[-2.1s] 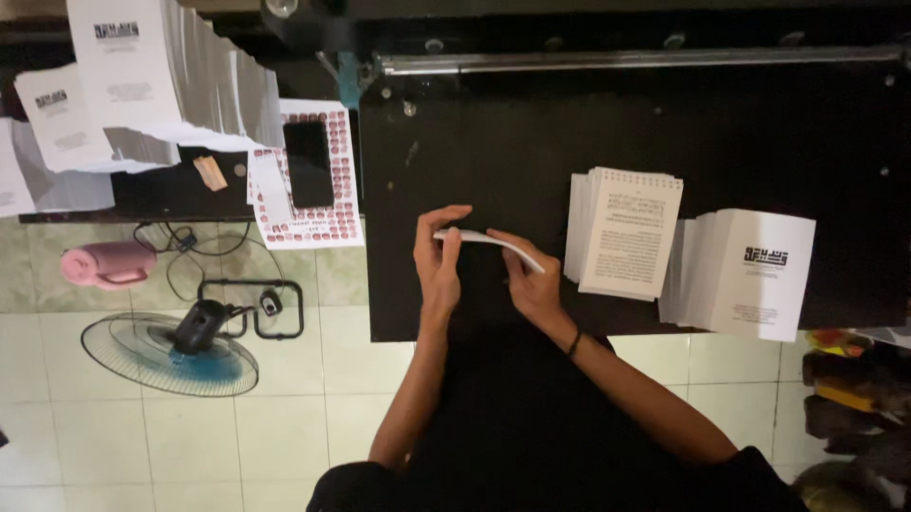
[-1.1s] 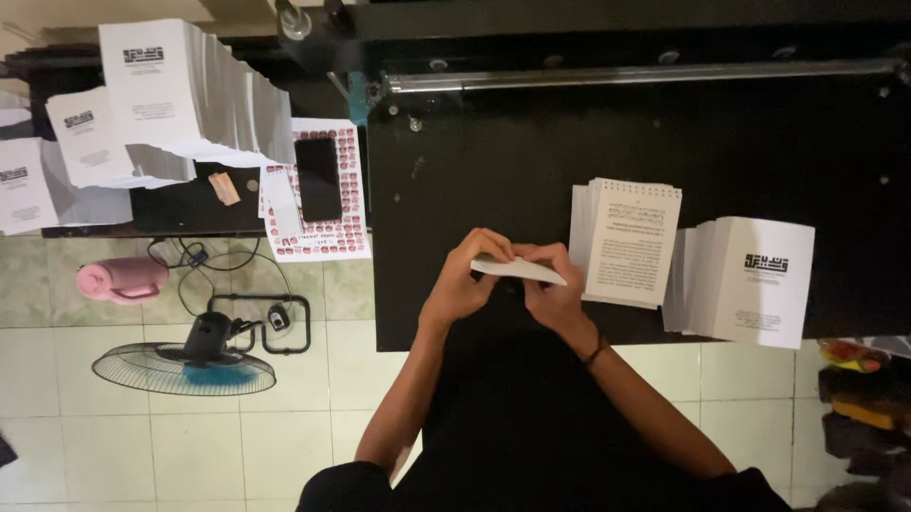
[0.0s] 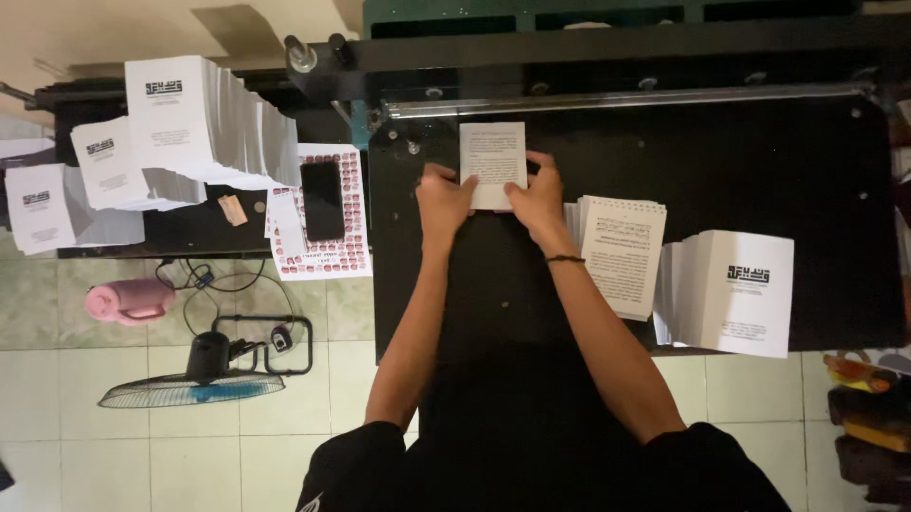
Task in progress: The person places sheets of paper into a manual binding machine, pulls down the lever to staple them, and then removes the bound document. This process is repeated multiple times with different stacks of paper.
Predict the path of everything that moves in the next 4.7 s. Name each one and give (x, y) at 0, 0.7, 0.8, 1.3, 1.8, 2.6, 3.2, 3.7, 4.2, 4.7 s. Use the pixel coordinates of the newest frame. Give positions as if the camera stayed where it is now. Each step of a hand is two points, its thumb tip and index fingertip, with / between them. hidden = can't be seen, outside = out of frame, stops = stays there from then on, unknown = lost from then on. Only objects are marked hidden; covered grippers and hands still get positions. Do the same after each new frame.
bundle of printed pages with blank back: (492, 164) (490, 137) (491, 141) (491, 142) (491, 143) (491, 142) (526, 239) (563, 252) (628, 255) (626, 255)
left hand: (472, 180)/(452, 177) (485, 180)/(485, 174) (485, 183)/(484, 178) (471, 185)/(473, 181) (472, 187)/(475, 181) (474, 186)/(475, 183) (514, 239)/(503, 232) (552, 251)/(548, 243) (592, 274)/(582, 235) (605, 278)/(583, 224)
right hand: (508, 183)/(526, 154) (503, 150)/(517, 123) (506, 171)/(520, 125) (510, 178)/(526, 124) (510, 181)/(527, 132) (514, 169)/(528, 131) (554, 280)/(556, 253) (575, 287)/(592, 287) (571, 309)/(597, 265) (720, 287)/(743, 286)

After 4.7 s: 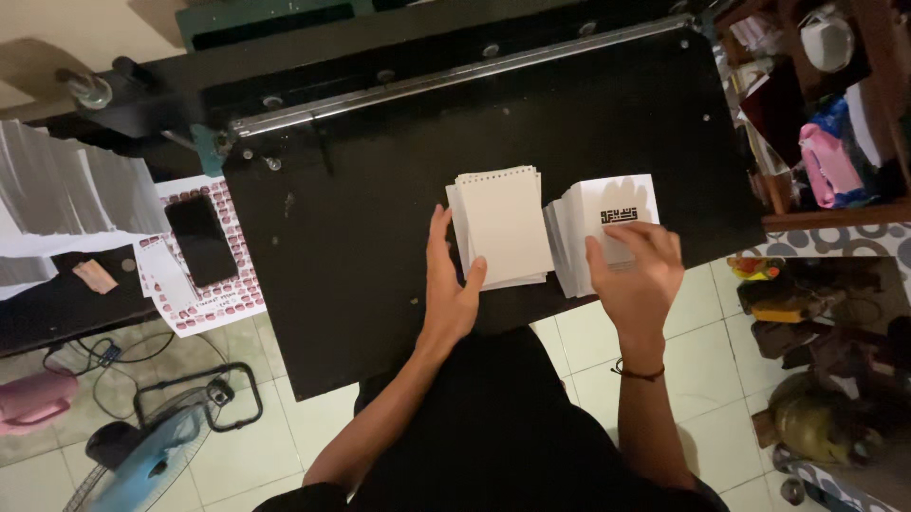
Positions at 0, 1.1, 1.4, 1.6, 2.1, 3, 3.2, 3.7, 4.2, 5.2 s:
bundle of pages with black logo cover: (623, 230) (623, 230) (627, 225) (643, 212) (412, 275) (405, 291) (408, 285) (359, 159) (359, 154) (357, 143)
left hand: (480, 257)/(447, 210) (464, 260)/(433, 216) (459, 258)/(441, 223) (473, 271)/(480, 250) (400, 288)/(395, 290) (384, 289)/(380, 293) (386, 287)/(380, 288) (356, 185)/(334, 182) (359, 215)/(343, 183) (347, 192)/(345, 182)
right hand: (589, 237)/(605, 232) (594, 235)/(610, 224) (616, 244)/(623, 218) (660, 246)/(657, 218) (418, 279)/(441, 233) (400, 285)/(395, 279) (402, 283)/(395, 278) (365, 197)/(381, 149) (382, 177)/(388, 136) (366, 162)/(377, 122)

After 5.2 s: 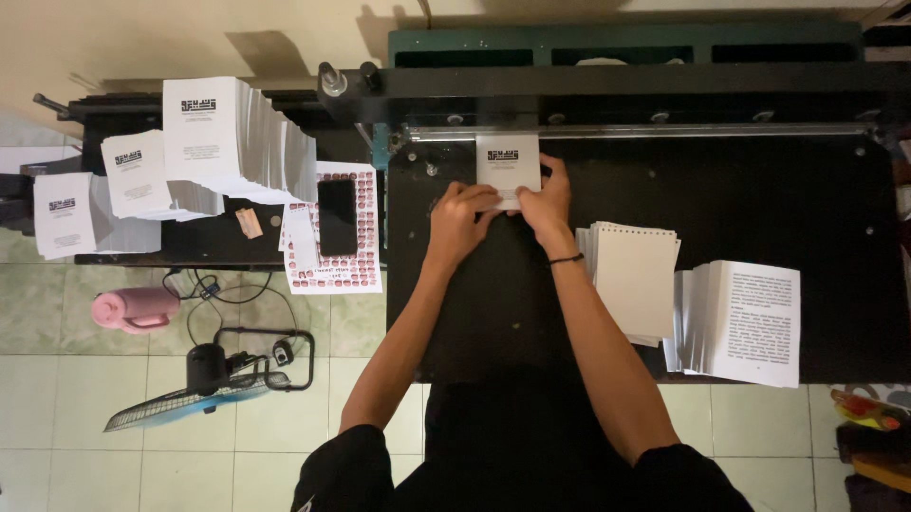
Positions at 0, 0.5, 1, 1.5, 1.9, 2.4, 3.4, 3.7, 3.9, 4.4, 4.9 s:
bundle of pages with black logo cover: (508, 171) (509, 171) (508, 170) (509, 170) (509, 170) (502, 233) (565, 304) (565, 310) (573, 330) (651, 282) (637, 282)
left hand: (496, 212)/(499, 203) (496, 211)/(498, 206) (494, 211)/(497, 206) (494, 213)/(497, 204) (495, 212)/(496, 204) (505, 239)/(496, 233) (592, 334)/(589, 268) (596, 366)/(612, 298) (603, 378)/(627, 311) (594, 297)/(598, 265) (626, 327)/(599, 272)
right hand: (520, 190)/(540, 158) (533, 198)/(540, 169) (531, 199)/(540, 169) (531, 201)/(539, 171) (532, 196)/(542, 170) (525, 269)/(537, 250) (579, 354)/(572, 369) (565, 363)/(567, 376) (574, 378)/(572, 368) (598, 330)/(630, 282) (644, 302)/(694, 274)

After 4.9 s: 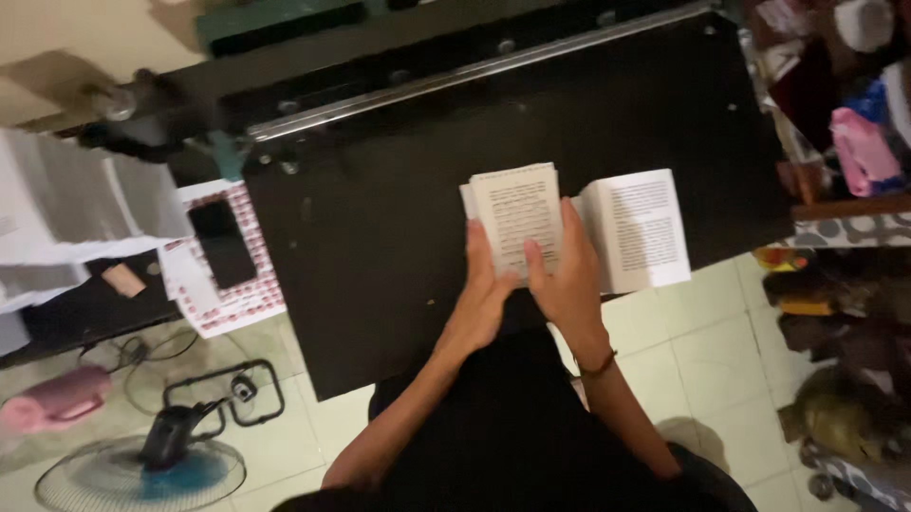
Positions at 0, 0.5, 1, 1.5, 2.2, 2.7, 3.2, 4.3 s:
bundle of pages with text on both sides: (643, 229) (643, 229) (644, 224) (695, 207) (413, 280) (397, 241) (375, 166) (367, 145)
left hand: (511, 275)/(476, 226) (499, 260)/(457, 219) (497, 260)/(455, 220) (481, 282)/(469, 240) (402, 293)/(392, 290) (387, 261)/(375, 249) (374, 197)/(342, 190) (359, 197)/(357, 190)
right hand: (525, 243)/(562, 201) (608, 231)/(623, 223) (621, 230)/(625, 224) (709, 235)/(704, 217) (406, 292)/(404, 280) (400, 255)/(402, 246) (397, 179)/(403, 144) (398, 174)/(399, 129)

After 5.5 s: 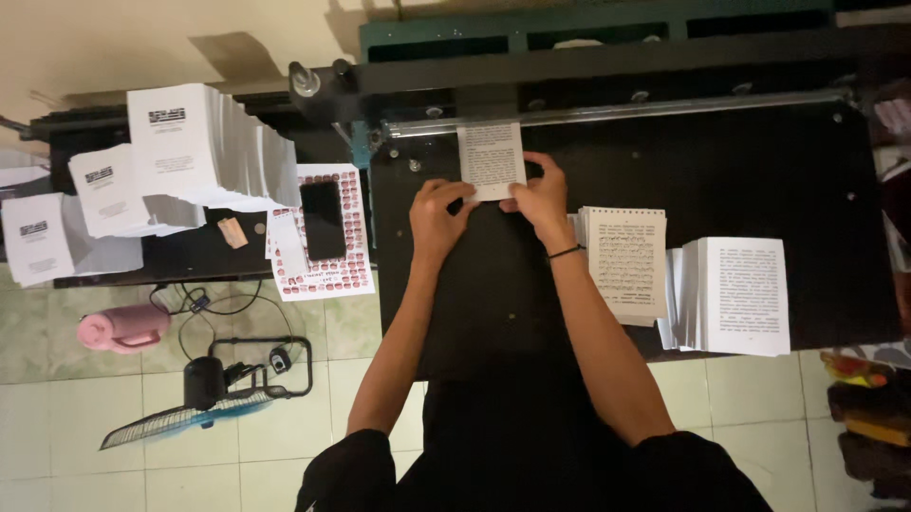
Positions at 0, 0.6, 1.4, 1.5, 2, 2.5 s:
bundle of pages with text on both sides: (492, 161) (516, 244) (604, 275) (614, 277) (639, 263) (633, 261)
left hand: (475, 203)/(473, 194) (512, 248)/(505, 243) (594, 276)/(594, 274) (604, 280)/(604, 273) (593, 284)/(582, 247) (601, 299)/(567, 250)
right hand: (514, 187)/(524, 153) (525, 275)/(533, 262) (626, 324)/(627, 279) (622, 315)/(635, 285) (607, 320)/(643, 258) (708, 281)/(723, 263)

